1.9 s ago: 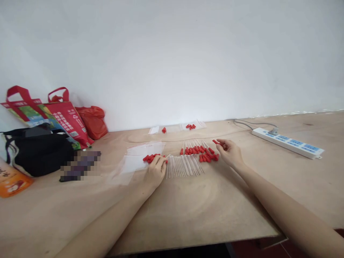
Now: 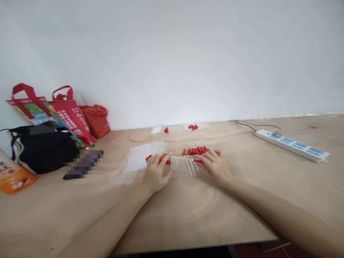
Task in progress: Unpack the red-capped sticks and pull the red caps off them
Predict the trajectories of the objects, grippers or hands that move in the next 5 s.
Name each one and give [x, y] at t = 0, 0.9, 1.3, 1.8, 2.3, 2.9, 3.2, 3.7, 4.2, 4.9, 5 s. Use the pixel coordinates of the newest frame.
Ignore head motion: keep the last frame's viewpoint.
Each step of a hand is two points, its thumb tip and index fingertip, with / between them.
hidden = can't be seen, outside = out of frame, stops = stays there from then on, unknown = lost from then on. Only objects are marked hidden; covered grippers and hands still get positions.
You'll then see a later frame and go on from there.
clear glass stick: [186, 159] [172, 167] [172, 157] [179, 160] hidden hidden hidden hidden hidden hidden hidden
red cap: [197, 161] [201, 164] [216, 145] [216, 151] [215, 148] [219, 150] hidden hidden hidden hidden hidden
clear glass stick: hidden hidden hidden hidden hidden hidden hidden [206, 144] [187, 163] [182, 174] [182, 174]
red cap: hidden hidden hidden hidden hidden hidden hidden hidden [197, 165] [191, 174] [191, 174]
left hand: [174, 168]/[172, 154] [171, 169]/[171, 171] [169, 161]/[174, 155] [179, 165]/[183, 165] [184, 174]/[184, 165] [177, 171]/[183, 166] [177, 171]/[182, 166] [175, 168]/[180, 165] [179, 168]/[180, 156] [176, 172]/[179, 175] [176, 172]/[179, 176]
right hand: [198, 162]/[196, 159] [203, 166]/[200, 167] [219, 147]/[216, 144] [214, 153]/[212, 153] [214, 150]/[214, 148] [218, 147]/[220, 153] [211, 148]/[212, 150] [208, 147]/[212, 150] [197, 164]/[197, 166] [190, 175]/[194, 174] [191, 175]/[195, 175]

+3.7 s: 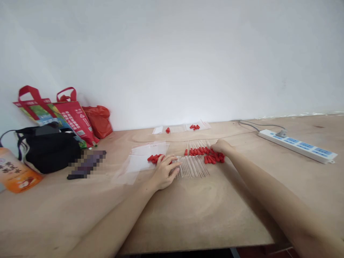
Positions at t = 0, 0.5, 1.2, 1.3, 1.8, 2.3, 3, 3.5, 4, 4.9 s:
clear glass stick: [208, 144] [188, 163] [184, 175] [184, 175] [180, 168] [180, 154] [182, 162] hidden hidden hidden
red cap: hidden [199, 166] [192, 175] [193, 175] [202, 166] [220, 144] [221, 149] hidden hidden hidden
clear glass stick: hidden hidden hidden hidden hidden hidden hidden [207, 145] [206, 138] [185, 174]
red cap: hidden hidden hidden hidden hidden hidden hidden hidden [210, 140] [193, 173]
left hand: [177, 169]/[182, 165] [180, 169]/[182, 156] [178, 173]/[181, 176] [178, 173]/[181, 176] [176, 169]/[177, 172] [175, 159]/[179, 157] [190, 171]/[186, 166] [186, 181]/[186, 167] [179, 176]/[181, 163] [185, 172]/[185, 174]
right hand: [210, 147]/[214, 150] [199, 165]/[199, 167] [192, 175]/[195, 175] [193, 176]/[197, 175] [202, 168]/[202, 170] [221, 145]/[222, 145] [217, 148]/[219, 153] [207, 148]/[211, 151] [211, 141]/[212, 146] [193, 174]/[194, 175]

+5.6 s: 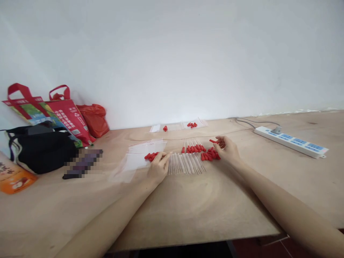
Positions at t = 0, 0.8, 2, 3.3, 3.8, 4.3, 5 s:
red cap: [213, 142] [212, 150] hidden hidden hidden hidden hidden
clear glass stick: hidden hidden [194, 140] [168, 157] [171, 155] hidden hidden
red cap: hidden hidden [201, 147] [206, 151] [211, 141] [207, 150] hidden
left hand: [167, 158]/[173, 153] [177, 169]/[178, 160] [173, 166]/[173, 152] [164, 162]/[170, 158] [172, 162]/[176, 153] [177, 171]/[179, 163] [174, 173]/[177, 162]
right hand: [215, 144]/[215, 138] [208, 149]/[212, 153] [203, 144]/[203, 149] [209, 155]/[203, 152] [211, 141]/[213, 142] [204, 148]/[208, 151] [200, 148]/[205, 150]

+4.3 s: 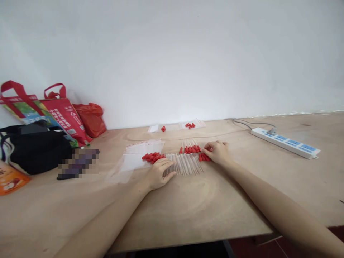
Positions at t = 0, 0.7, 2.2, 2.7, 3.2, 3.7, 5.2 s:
clear glass stick: hidden [198, 144] [178, 173] [170, 168] [174, 154] [181, 160] hidden
red cap: hidden hidden [186, 173] [199, 165] [210, 143] [216, 147] hidden
left hand: [174, 172]/[177, 163] [172, 173]/[175, 163] [178, 172]/[177, 175] [169, 169]/[169, 172] [173, 158]/[178, 155] [186, 166]/[185, 165] [175, 167]/[174, 152]
right hand: [202, 149]/[205, 151] [198, 148]/[203, 150] [190, 173]/[188, 174] [199, 168]/[197, 168] [213, 146]/[212, 141] [213, 147]/[215, 149] [196, 161]/[197, 160]

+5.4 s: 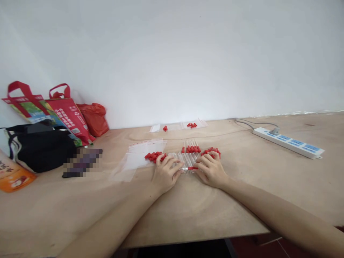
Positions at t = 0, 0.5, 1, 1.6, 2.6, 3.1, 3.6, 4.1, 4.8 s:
clear glass stick: [183, 168] [183, 171] [184, 172] [177, 154] hidden hidden hidden hidden hidden
red cap: [192, 168] [191, 171] [192, 171] [210, 142] [210, 146] hidden hidden hidden hidden
clear glass stick: hidden hidden hidden hidden hidden [196, 143] [198, 141] [185, 167] [183, 171]
red cap: hidden hidden hidden hidden hidden [199, 148] [201, 146] [196, 169] [192, 171]
left hand: [182, 170]/[185, 165] [181, 171]/[182, 173] [181, 171]/[182, 174] [175, 159]/[182, 156] [190, 173]/[188, 158] [177, 169]/[177, 160] [176, 169]/[177, 161] [180, 167]/[185, 164] [180, 169]/[181, 171]
right hand: [195, 169]/[195, 168] [193, 171]/[194, 171] [196, 172]/[195, 173] [214, 148]/[209, 141] [210, 144]/[209, 145] [198, 146]/[201, 147] [199, 143]/[201, 144] [193, 168]/[195, 169] [192, 170]/[192, 170]

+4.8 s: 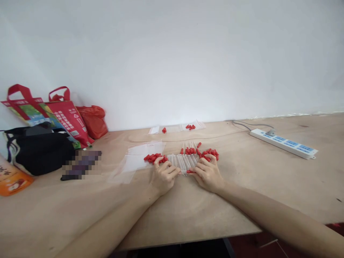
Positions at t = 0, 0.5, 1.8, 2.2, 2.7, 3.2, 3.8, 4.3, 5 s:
clear glass stick: [182, 172] [172, 165] hidden hidden hidden hidden hidden hidden hidden
red cap: [190, 172] [199, 160] hidden hidden hidden hidden hidden hidden hidden
clear glass stick: hidden hidden hidden [193, 144] [185, 165] [182, 172] [183, 175] [180, 172] [178, 154]
red cap: hidden hidden hidden [196, 150] [197, 165] [190, 172] [190, 175] [196, 170] [207, 142]
left hand: [179, 170]/[180, 173] [167, 166]/[170, 166] [181, 174]/[181, 168] [181, 174]/[180, 164] [176, 165]/[175, 152] [183, 173]/[183, 173] [182, 174]/[182, 177] [176, 172]/[177, 174] [179, 158]/[183, 157]
right hand: [191, 171]/[190, 171] [202, 162]/[196, 161] [198, 150]/[200, 150] [198, 148]/[200, 150] [196, 165]/[196, 166] [192, 173]/[189, 170] [195, 175]/[193, 176] [200, 171]/[197, 172] [205, 143]/[207, 143]

